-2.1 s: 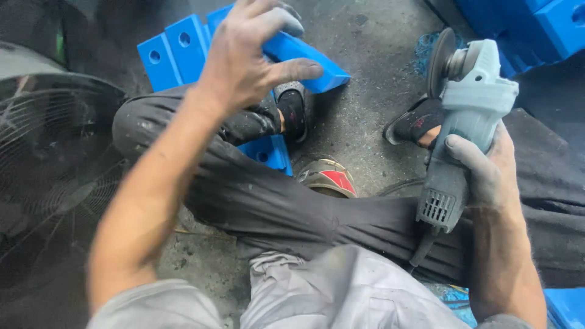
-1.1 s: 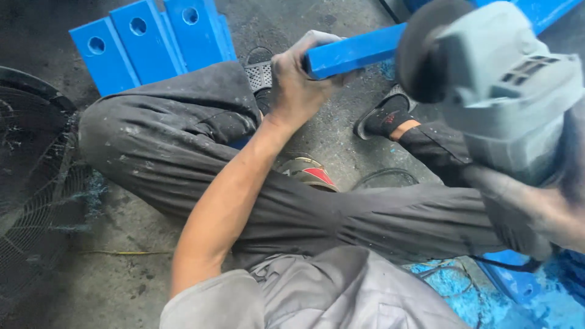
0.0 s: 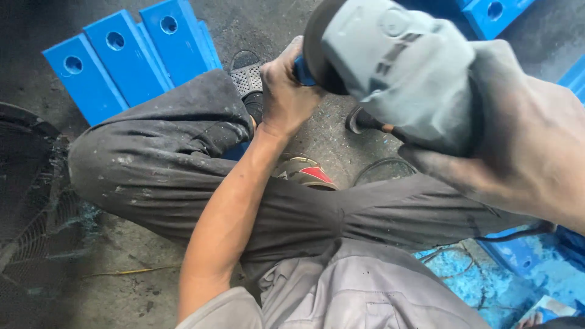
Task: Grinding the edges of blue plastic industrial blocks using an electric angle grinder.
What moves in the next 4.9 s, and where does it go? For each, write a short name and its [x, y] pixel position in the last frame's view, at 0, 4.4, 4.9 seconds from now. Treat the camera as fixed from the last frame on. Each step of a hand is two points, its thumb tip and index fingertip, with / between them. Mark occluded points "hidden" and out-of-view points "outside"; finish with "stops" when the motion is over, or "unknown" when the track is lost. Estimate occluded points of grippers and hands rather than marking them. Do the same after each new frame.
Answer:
grey electric angle grinder: [407, 78] outside outside
long blue plastic block with holes: [303, 71] outside outside
left hand: [336, 72]/[324, 49] [379, 25]/[378, 20] [429, 11]/[419, 6]
right hand: [419, 152]/[458, 61] outside outside

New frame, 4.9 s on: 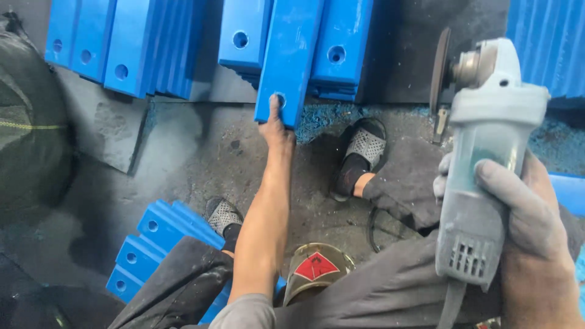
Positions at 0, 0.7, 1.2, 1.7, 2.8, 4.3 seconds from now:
grey electric angle grinder: [486, 155] [489, 161] [388, 220] [308, 267] [345, 243] [237, 251]
long blue plastic block with holes: [292, 46] [291, 22] hidden hidden hidden hidden
long blue plastic block with holes: [144, 264] [144, 264] [144, 264] [144, 264] [154, 286] [167, 275]
left hand: [274, 97]/[269, 93] [222, 124]/[218, 116] outside [185, 324]/outside [192, 279]/[156, 272] [177, 294]/[160, 295]

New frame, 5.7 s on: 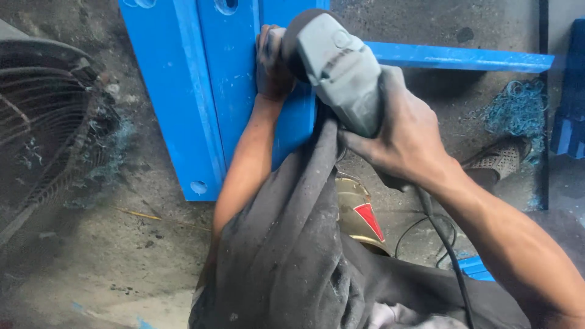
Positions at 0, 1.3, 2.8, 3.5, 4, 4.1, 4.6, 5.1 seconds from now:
grey electric angle grinder: [347, 87] [557, 113] [449, 97] [562, 123] [408, 93] [377, 89] [467, 110] [557, 160]
long blue plastic block with holes: [411, 57] [395, 48] [375, 57] [396, 57] [436, 64] [426, 65] [412, 62] [407, 64]
left hand: [305, 48]/[290, 33] [304, 37]/[283, 35] [300, 40]/[280, 42] [298, 35]/[285, 37] [311, 46]/[298, 39] [308, 45]/[298, 39] [314, 47]/[298, 39] [296, 53]/[281, 45]
right hand: [348, 138]/[382, 81] [527, 119]/[576, 119] [426, 136]/[481, 103] [528, 135]/[576, 134] [395, 136]/[439, 94] [371, 137]/[409, 86] [436, 139]/[484, 111] [534, 166]/[567, 160]

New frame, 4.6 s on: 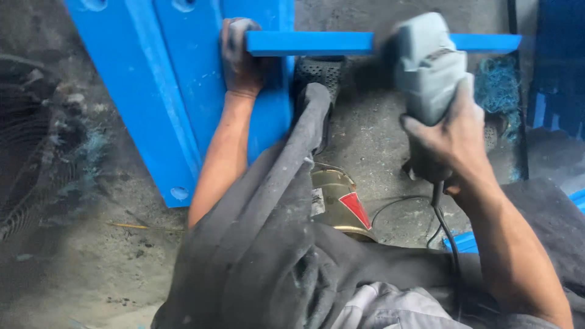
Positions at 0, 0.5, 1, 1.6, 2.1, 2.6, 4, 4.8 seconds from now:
grey electric angle grinder: [430, 87] [524, 129] outside outside outside outside outside outside
long blue plastic block with holes: [370, 43] [368, 46] outside outside [526, 242] [520, 239] hidden [534, 237]
left hand: [272, 37]/[254, 30] [253, 43]/[236, 37] [564, 172]/outside [554, 286]/outside [538, 246]/[570, 240] [546, 249]/[567, 238] [543, 256]/[559, 247] [542, 239]/[567, 230]
right hand: [403, 119]/[446, 86] [502, 137]/[534, 129] [584, 284]/outside outside outside outside outside outside

